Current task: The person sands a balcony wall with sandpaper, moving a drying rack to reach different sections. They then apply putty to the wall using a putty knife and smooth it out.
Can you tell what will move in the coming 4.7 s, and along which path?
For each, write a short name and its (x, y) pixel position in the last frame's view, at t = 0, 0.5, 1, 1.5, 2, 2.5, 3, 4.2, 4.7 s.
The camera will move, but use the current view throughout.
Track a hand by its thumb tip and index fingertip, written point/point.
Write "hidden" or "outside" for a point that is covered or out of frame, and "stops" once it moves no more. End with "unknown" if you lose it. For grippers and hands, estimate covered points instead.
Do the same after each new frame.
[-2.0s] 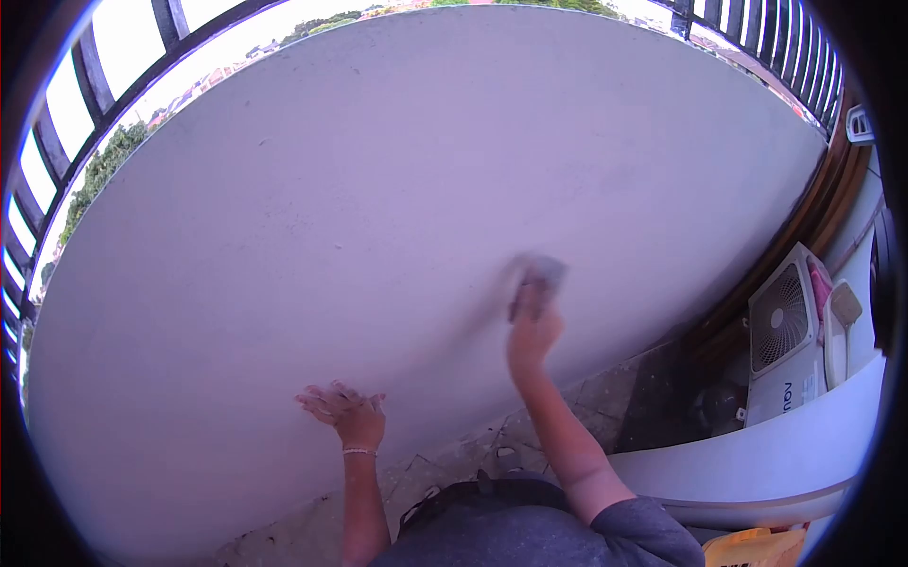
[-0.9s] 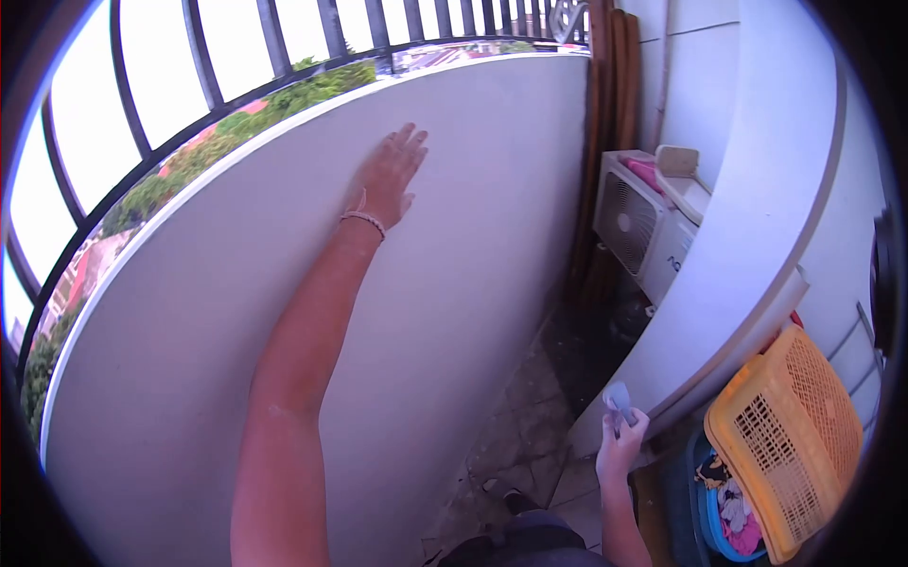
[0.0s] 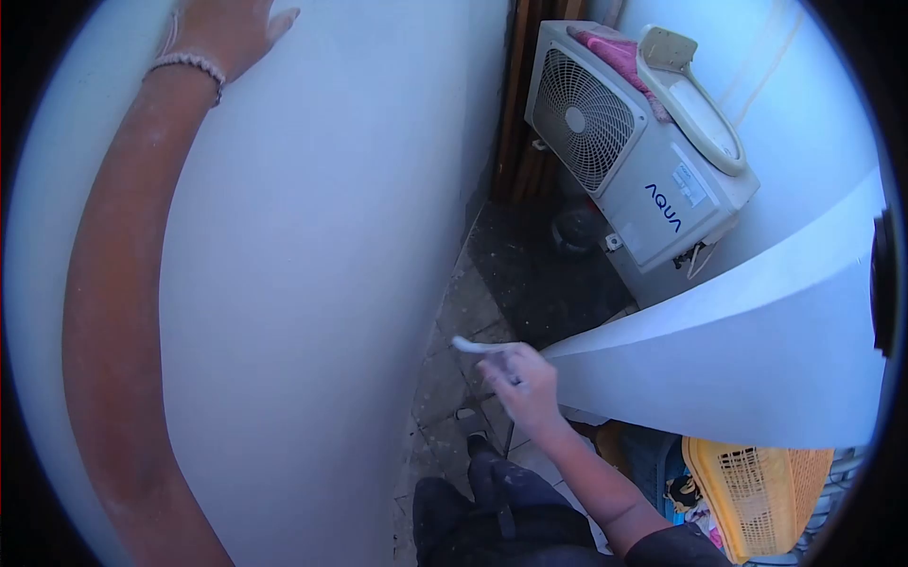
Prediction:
folded gray sandpaper: (487, 353) (602, 229) (524, 101) outside outside outside outside outside (451, 100)
left hand: (300, 8)/outside outside (420, 14)/outside (338, 46)/(354, 18) (288, 87)/(282, 87) outside/(276, 4) outside/(271, 15) outside/(267, 4) outside/(275, 2)
right hand: (488, 370)/(495, 359) (601, 231)/(599, 207) (514, 102)/(519, 87) outside outside outside outside outside (455, 76)/(456, 83)

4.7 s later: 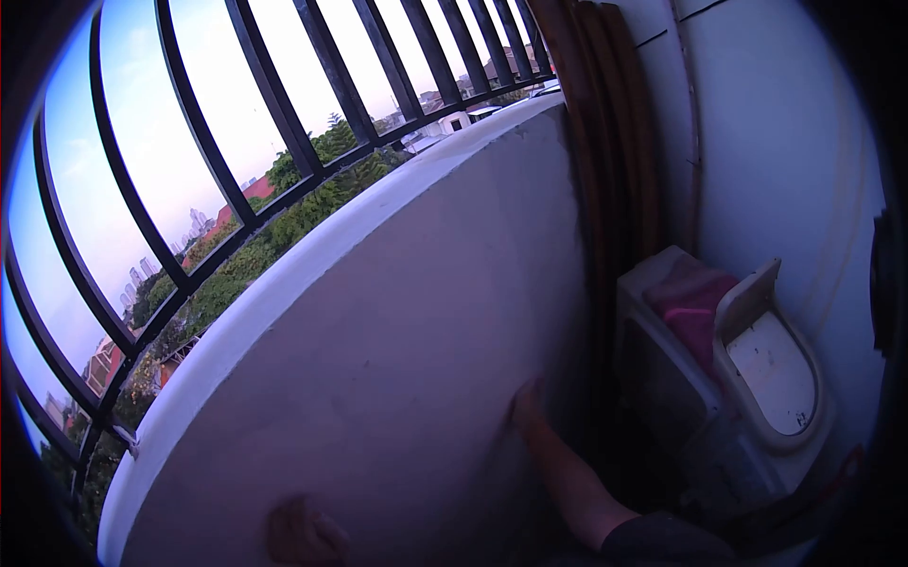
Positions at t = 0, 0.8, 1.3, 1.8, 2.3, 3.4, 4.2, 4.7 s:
folded gray sandpaper: (526, 397) (503, 329) (507, 322) (431, 404) (370, 472) (352, 477) outside outside
left hand: (312, 513)/(302, 495) (323, 546)/(313, 515) outside/(313, 562) outside outside outside unknown
right hand: (529, 373)/(534, 372) (477, 338)/(491, 303) (481, 331)/(496, 297) (408, 419)/(403, 388) (361, 486)/(333, 471) (347, 496)/(315, 488) outside outside

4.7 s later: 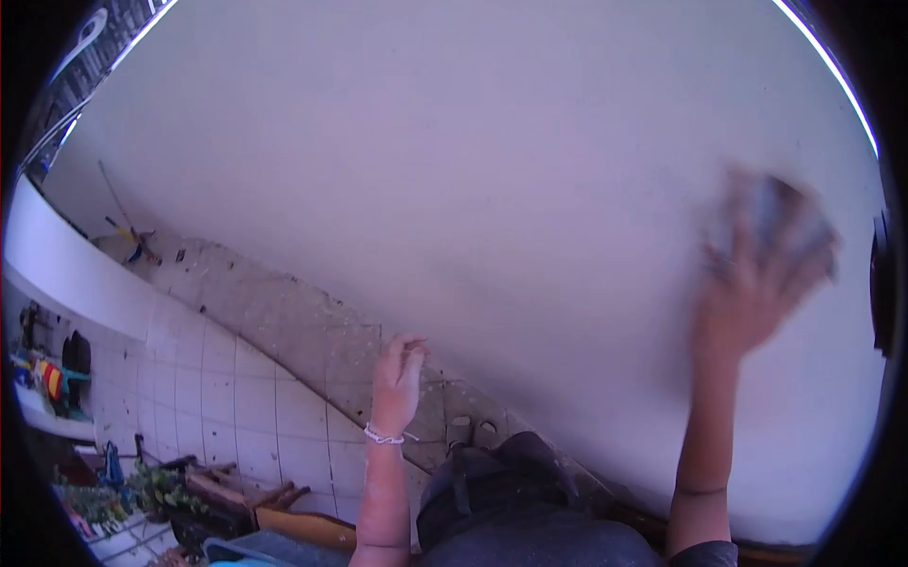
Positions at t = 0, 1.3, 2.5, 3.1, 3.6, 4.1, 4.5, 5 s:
folded gray sandpaper: (769, 231) (597, 212) hidden (258, 40) (234, 46) (217, 51) (183, 49) (173, 44)
left hand: (420, 352)/(424, 343) (335, 300)/(334, 278) (244, 304)/(252, 294) (182, 353)/(189, 347) (184, 91)/(183, 67) (157, 64)/(149, 54) (148, 73)/(143, 64) (148, 76)/(146, 66)
right hand: (717, 252)/(725, 202) (575, 219)/(547, 164) (388, 120)/(351, 93) (264, 57)/(242, 34) (238, 36)/(233, 11) (220, 60)/(219, 39) (186, 57)/(180, 44) (176, 52)/(169, 37)

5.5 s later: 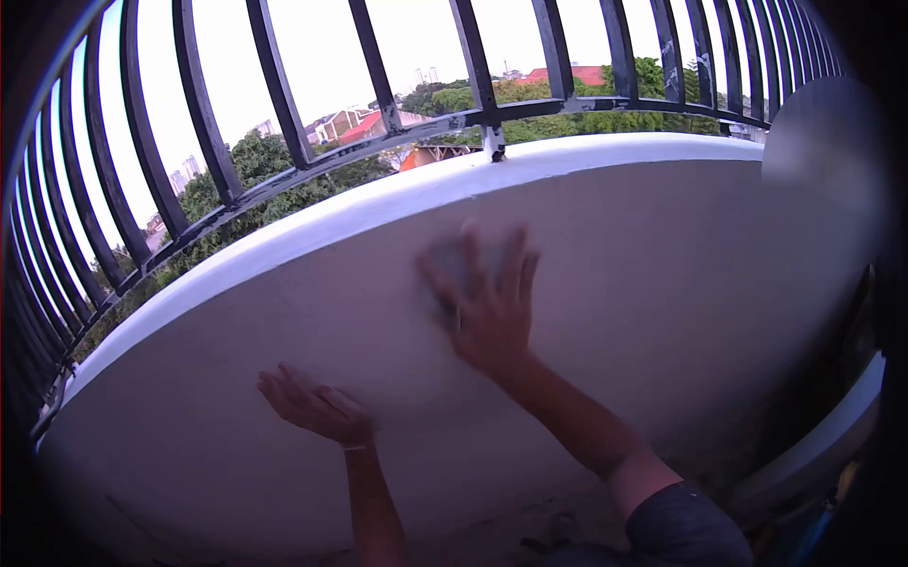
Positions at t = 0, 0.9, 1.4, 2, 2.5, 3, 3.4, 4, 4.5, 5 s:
folded gray sandpaper: (465, 272) (473, 246) (539, 199) (475, 238) (642, 220) (710, 185) (507, 183) (718, 167) (441, 387) (519, 513)
left hand: (322, 387)/(279, 366) (315, 392)/(272, 373) (306, 402)/(267, 381) (308, 408)/(269, 386) (304, 414)/(266, 390) (284, 312)/(256, 268) (299, 300)/(251, 267) (244, 373)/(207, 361) (325, 406)/(275, 404) (455, 524)/(499, 492)
right hand: (464, 298)/(457, 255) (441, 284)/(446, 233) (497, 236)/(509, 178) (484, 298)/(453, 255) (632, 252)/(609, 233) (686, 198)/(687, 166) (478, 223)/(499, 155) (694, 162)/(733, 161) (442, 406)/(414, 382) (529, 509)/(512, 498)

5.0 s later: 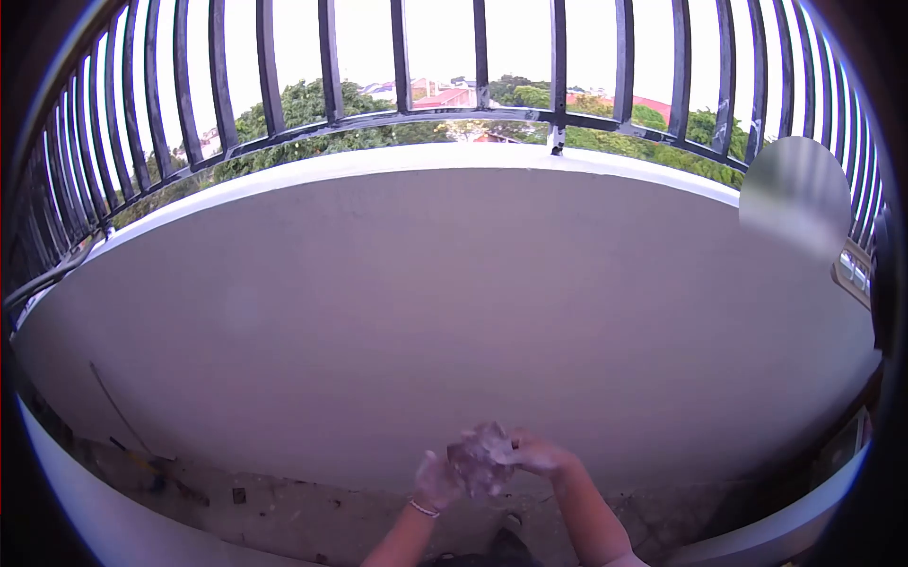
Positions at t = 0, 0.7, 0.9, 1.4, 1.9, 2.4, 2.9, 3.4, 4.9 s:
folded gray sandpaper: (482, 458) (445, 285) (460, 247) (519, 293) (419, 232) (318, 257) (391, 321) (545, 322) (618, 266)
left hand: (424, 449)/(470, 437) (454, 298)/(427, 272) (485, 250)/(462, 213) (509, 314)/(517, 291) (453, 255)/(442, 222) (357, 264)/(337, 237) (406, 326)/(409, 301) (538, 337)/(560, 322) (629, 292)/(636, 263)
right hand: (493, 451)/(481, 442) (627, 306)/(646, 296) (609, 307)/(640, 285) (614, 307)/(639, 283) (614, 308)/(640, 286) (598, 319)/(626, 295) (635, 332)/(663, 318) (555, 374)/(569, 349) (683, 271)/(702, 245)

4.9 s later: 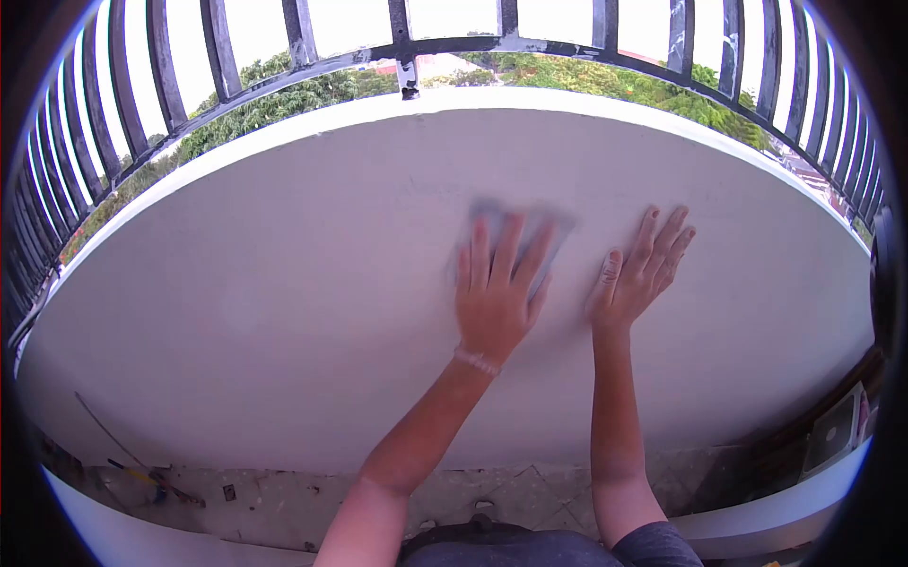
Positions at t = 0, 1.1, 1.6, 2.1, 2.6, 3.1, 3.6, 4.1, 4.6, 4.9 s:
folded gray sandpaper: (516, 244) (290, 269) (341, 110) (393, 277) (190, 302) (273, 195) (347, 337) (324, 361) (263, 363) (278, 294)
left hand: (538, 279)/(543, 238) (334, 285)/(297, 243) (386, 159)/(364, 90) (417, 293)/(402, 259) (228, 294)/(197, 279) (295, 236)/(273, 189) (373, 337)/(335, 320) (342, 350)/(304, 339) (292, 356)/(263, 349) (298, 312)/(269, 286)
right hand: (619, 249)/(654, 207) (591, 292)/(630, 256) (502, 296)/(548, 257) (500, 297)/(543, 257) (493, 298)/(540, 259) (440, 287)/(492, 246) (451, 326)/(478, 289) stops

